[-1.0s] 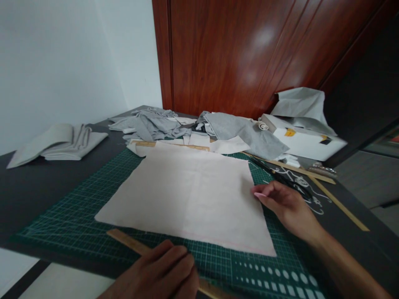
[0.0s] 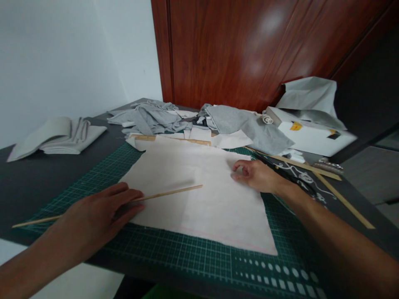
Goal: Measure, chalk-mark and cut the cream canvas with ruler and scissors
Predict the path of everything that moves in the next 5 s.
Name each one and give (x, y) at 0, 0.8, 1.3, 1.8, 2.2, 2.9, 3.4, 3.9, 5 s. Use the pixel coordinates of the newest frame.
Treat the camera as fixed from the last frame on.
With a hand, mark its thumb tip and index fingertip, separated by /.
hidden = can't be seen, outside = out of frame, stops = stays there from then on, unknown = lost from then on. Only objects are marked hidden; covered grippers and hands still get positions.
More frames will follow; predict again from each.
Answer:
cream canvas piece: (192, 188) (193, 186) (198, 196) (213, 204) (201, 191) (212, 203) (205, 216) (202, 212) (205, 206)
wooden ruler: (128, 202) hidden hidden hidden (183, 121) (192, 225) (182, 145) (181, 139) (188, 139)
right hand: (232, 176)/(235, 175) (239, 159)/(241, 157) (249, 170)/(255, 171) (277, 202)/(287, 206) (317, 242)/(323, 251) (274, 239)/(275, 252) (252, 173)/(254, 178) (245, 161)/(249, 161) (245, 149)/(249, 151)

